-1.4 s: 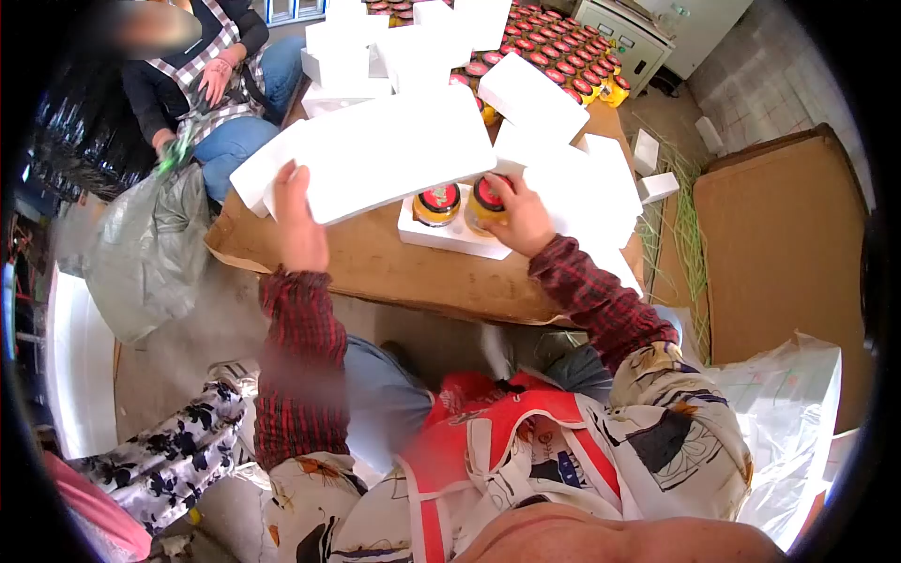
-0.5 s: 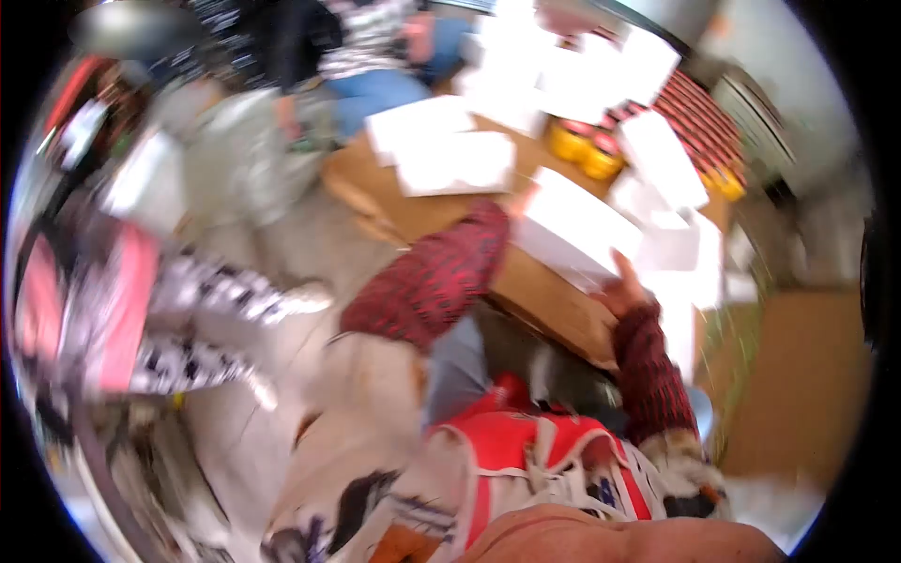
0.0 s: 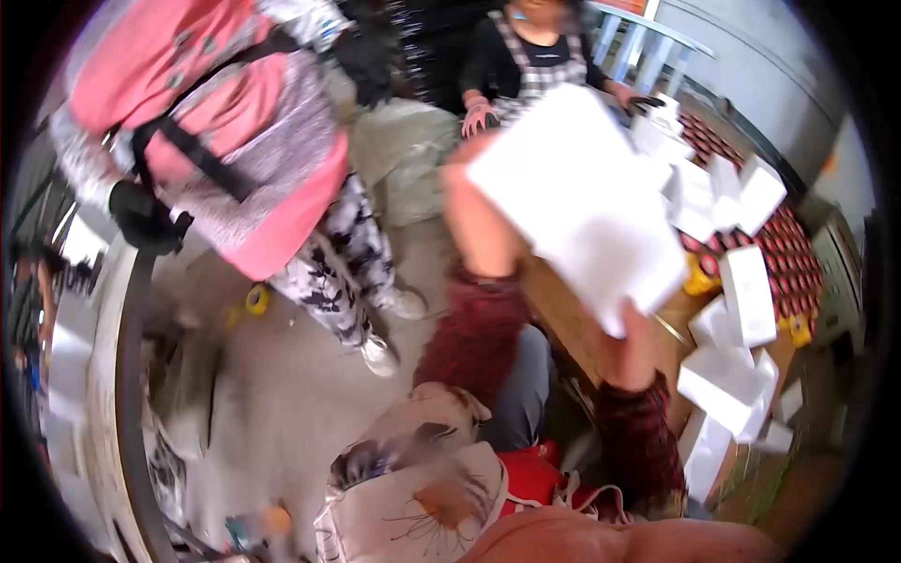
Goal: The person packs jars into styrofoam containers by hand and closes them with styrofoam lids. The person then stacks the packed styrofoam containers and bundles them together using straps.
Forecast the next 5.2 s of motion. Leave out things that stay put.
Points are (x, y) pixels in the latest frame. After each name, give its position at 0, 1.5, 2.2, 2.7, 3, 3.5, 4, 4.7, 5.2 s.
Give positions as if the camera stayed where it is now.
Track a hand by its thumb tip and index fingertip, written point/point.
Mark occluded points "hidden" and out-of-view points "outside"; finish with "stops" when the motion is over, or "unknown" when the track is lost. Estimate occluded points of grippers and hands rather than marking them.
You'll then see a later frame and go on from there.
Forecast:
white styrofoam jar tray: hidden (636, 328) (629, 335) (625, 353) (632, 351) (622, 354) stops
white styrofoam lid: hidden (696, 247) (696, 247) (696, 247) (696, 247) (651, 262) (641, 230) (680, 246) (649, 337)
yellow jar with red lid: hidden (729, 271) (716, 295) (659, 348) (661, 348) (661, 348) (661, 348) (661, 348) hidden
yellow jar with red lid: hidden hidden (709, 262) (709, 262) (701, 262) (701, 260) (687, 276) (620, 328) hidden
left hand: (494, 170)/(525, 167) (606, 329)/(615, 294) (610, 311)/(613, 295) (621, 325)/(625, 314) (628, 321)/(634, 292) (623, 312)/(626, 296) (635, 265)/(626, 249) (595, 215)/(632, 233) (602, 297)/(587, 290)
right hand: (626, 302)/(611, 276) (699, 277)/(711, 265) (708, 293)/(733, 291) (651, 348)/(671, 324) (709, 262)/(693, 273) (670, 244)/(678, 230) (678, 286)/(692, 273) (617, 338)/(631, 303) (666, 340)/(680, 331)

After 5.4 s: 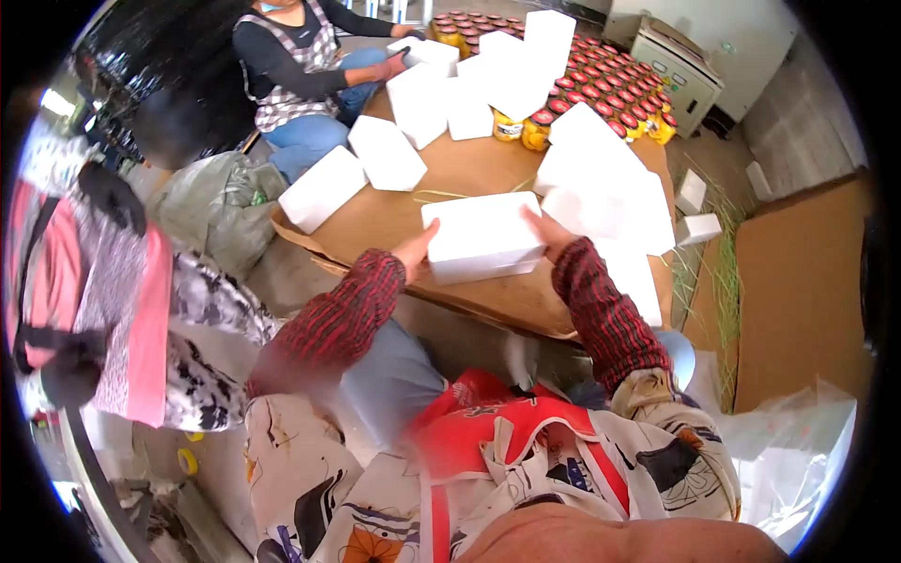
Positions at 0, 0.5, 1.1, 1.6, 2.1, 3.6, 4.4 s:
white styrofoam jar tray: (486, 265) (404, 237) (233, 187) hidden hidden hidden hidden
white styrofoam lid: (481, 228) (439, 176) (329, 152) hidden hidden hidden hidden
white styrofoam jar tray: (322, 189) (322, 189) (322, 189) (322, 189) (423, 152) (513, 267) (537, 278)
yellow jar with red lid: hidden hidden hidden hidden hidden (511, 210) (518, 285)
left hand: (436, 218)/(443, 236) (295, 204)/(334, 183) (235, 224)/(238, 206) (432, 164)/(458, 145) (439, 160)/(459, 142) (476, 253)/(461, 246) (481, 286)/(485, 248)
right hand: (524, 204)/(515, 203) (498, 176)/(498, 156) (382, 170)/(399, 124) (451, 156)/(410, 167) (448, 191)/(425, 200) (525, 217)/(517, 173) (491, 123)/(523, 100)

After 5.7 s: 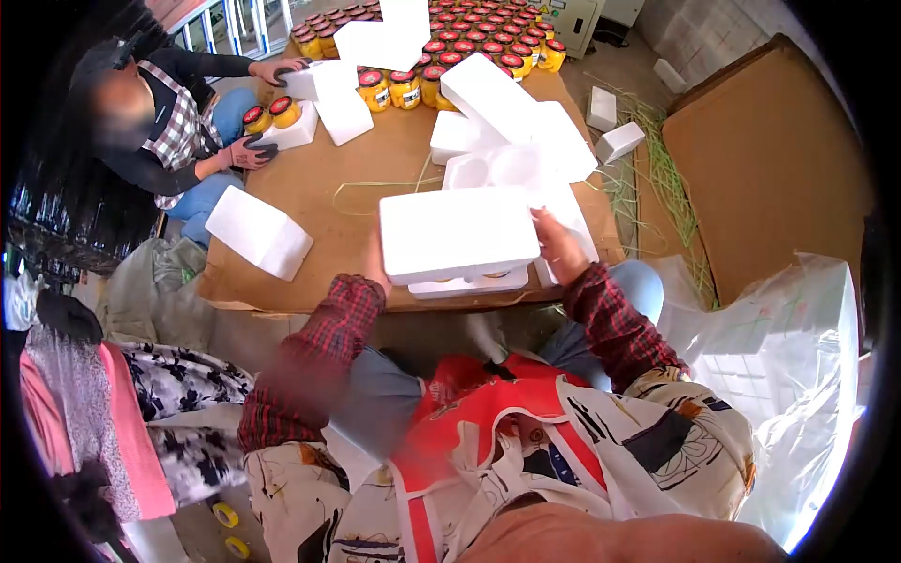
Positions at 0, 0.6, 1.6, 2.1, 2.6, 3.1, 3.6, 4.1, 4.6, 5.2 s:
white styrofoam jar tray: (469, 286) (428, 283) (100, 390) hidden hidden hidden hidden hidden hidden hidden
white styrofoam lid: (458, 232) (426, 244) (81, 329) hidden hidden hidden hidden hidden hidden hidden
white styrofoam jar tray: (489, 96) (489, 96) (487, 88) (396, 263) (388, 239) (395, 244) (397, 239) (387, 233) (387, 233) (388, 281)
white styrofoam lid: (493, 170) (493, 170) (493, 170) (493, 170) (493, 170) (493, 170) (493, 170) (493, 170) (471, 171) (394, 219)
yellow jar with red lid: hidden hidden hidden (475, 91) (476, 97) (385, 199) (392, 203) (392, 203) (392, 203) hidden
yellow jar with red lid: hidden hidden hidden (443, 99) (443, 99) (443, 99) (442, 104) (382, 250) (373, 253) hidden
left hand: (375, 218)/(397, 213) (357, 224)/(381, 237) (256, 230)/(258, 217) (391, 304)/(372, 250) (371, 284)/(352, 244) (373, 295)/(365, 250) (370, 288)/(366, 248) (380, 295)/(344, 230) (372, 268)/(332, 219) (385, 221)/(375, 207)
right hand: (539, 214)/(520, 213) (499, 234)/(488, 223) (493, 116)/(496, 97) (423, 229)/(391, 225) (471, 107)/(477, 80) (397, 214)/(377, 184) (430, 104)/(441, 79) (389, 275)/(371, 234) (483, 171)/(479, 163) (432, 236)/(434, 240)

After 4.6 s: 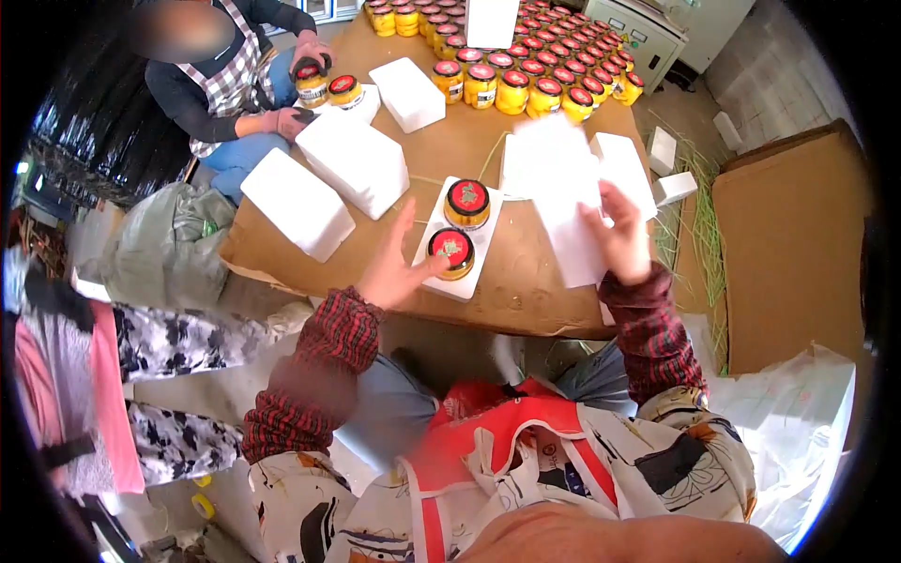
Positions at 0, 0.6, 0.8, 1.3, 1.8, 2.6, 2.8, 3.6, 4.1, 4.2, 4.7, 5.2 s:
white styrofoam jar tray: (459, 236) (445, 282) (443, 287) (360, 254) (218, 259) hidden hidden hidden hidden hidden hidden hidden
white styrofoam lid: (566, 197) (465, 221) (463, 224) (348, 180) (196, 179) hidden hidden hidden hidden hidden hidden hidden
white styrofoam jar tray: (517, 167) (517, 167) (517, 167) (517, 167) (517, 167) (514, 237) (518, 241) (511, 247) (509, 254) (509, 254) (509, 254) (501, 260)
white styrofoam lid: (624, 169) (624, 169) (624, 169) (624, 169) (624, 169) (624, 169) (624, 169) (624, 169) (624, 169) (624, 169) (625, 168) (506, 244)
yellow jar with red lid: (576, 104) (576, 104) (576, 104) (576, 104) (576, 104) (579, 112) (574, 127) (548, 241) (548, 241) (548, 241) (548, 241) hidden
yellow jar with red lid: (545, 97) (545, 97) (545, 97) (545, 97) (545, 97) (545, 97) (545, 97) (543, 101) (519, 156) (495, 216) (469, 239) hidden
left hand: (447, 271)/(409, 209) (463, 223)/(449, 204) (450, 216)/(461, 231) (309, 256)/(330, 244) (303, 219)/(296, 212) (466, 289)/(495, 251) (466, 293)/(473, 225) (461, 290)/(468, 225) (469, 261)/(448, 218) (436, 199)/(424, 187) (483, 257)/(482, 213) (466, 232)/(445, 198)
right hand: (585, 203)/(579, 193) (496, 245)/(493, 248) (496, 244)/(470, 246) (436, 224)/(450, 199) (478, 190)/(488, 161) (578, 125)/(585, 94) (579, 145)/(588, 112) (537, 100)/(552, 69) (535, 170)/(541, 124) (516, 234)/(509, 180) (619, 191)/(628, 182) (523, 207)/(523, 208)

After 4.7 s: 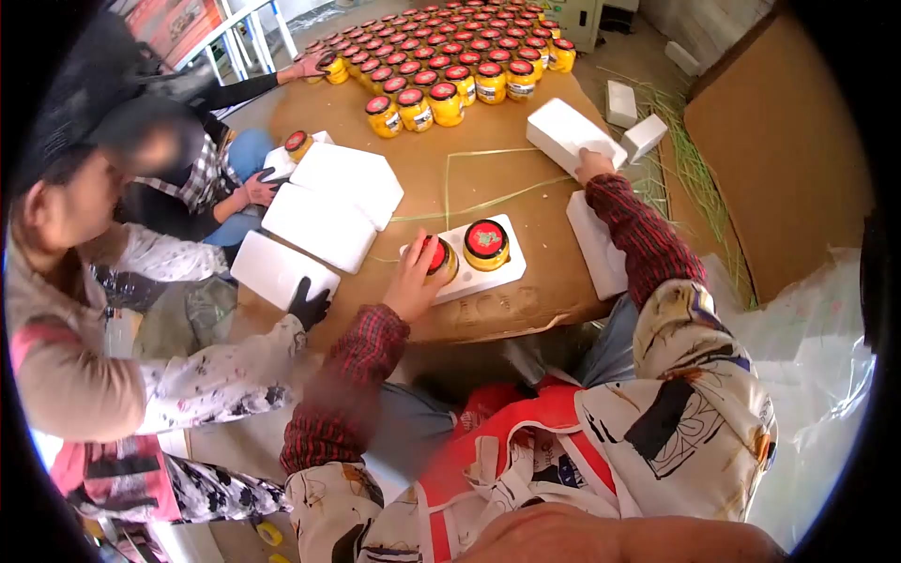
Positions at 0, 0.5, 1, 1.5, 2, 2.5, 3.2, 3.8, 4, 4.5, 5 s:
white styrofoam jar tray: (469, 267) (462, 275) (456, 282) (368, 287) hidden hidden hidden hidden hidden (431, 312) (389, 293)
white styrofoam lid: (574, 138) (464, 258) (447, 245) (368, 247) (256, 266) (254, 283) (279, 355) (282, 321) (287, 316) (429, 272) (378, 268)
left hand: (444, 275)/(432, 237) (420, 259)/(395, 234) (394, 231)/(411, 236) (287, 245)/(327, 246) (203, 300)/(225, 272) (197, 318)/(217, 295) (233, 342)/(251, 317) (222, 339)/(235, 316) (218, 335)/(229, 313) (345, 270)/(371, 265) (357, 287)/(326, 261)
right hand: (574, 163)/(581, 150) (477, 214)/(479, 215) (479, 224)/(472, 238) (422, 223)/(406, 248) (296, 241)/(313, 231) (294, 259)/(311, 248) (319, 357)/(333, 301) (317, 311)/(336, 274) (325, 308)/(349, 276) (460, 262)/(452, 259) (552, 232)/(572, 205)

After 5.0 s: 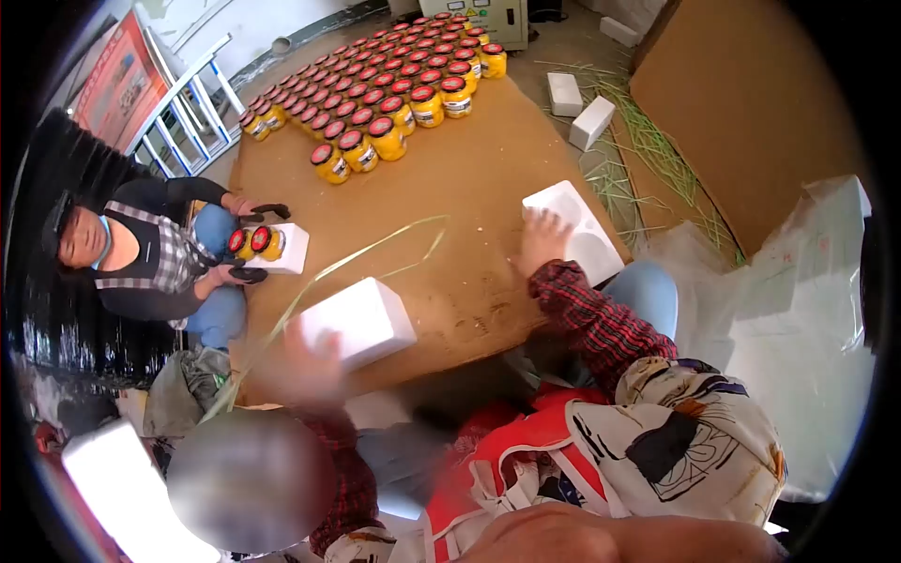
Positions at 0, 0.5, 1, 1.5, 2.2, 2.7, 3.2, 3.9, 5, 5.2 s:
white styrofoam jar tray: (574, 231) (471, 285) (471, 285) (471, 285) (471, 285) (471, 285) (471, 285) hidden hidden hidden
strapped bundle of styrofoam trays: hidden (858, 322) (858, 322) (864, 327) (840, 328) (744, 212) hidden (357, 167) (428, 158) (442, 146)
thin green strap: hidden hidden hidden hidden hidden (750, 88) (557, 111) (362, 186) (477, 103) (483, 125)
left hand: (333, 338)/(298, 319) (408, 344)/(386, 303) (417, 361)/(402, 320) (417, 364)/(404, 326) (434, 373)/(428, 334) (431, 369)/(425, 347) (432, 362)/(425, 338) (488, 304)/(437, 261) (415, 259)/(376, 200) (415, 216)/(384, 182)
right hand: (517, 241)/(530, 208) (685, 225)/(698, 194) (777, 285)/(777, 272) (834, 205)/(836, 199) (810, 274)/(812, 268) outside unknown

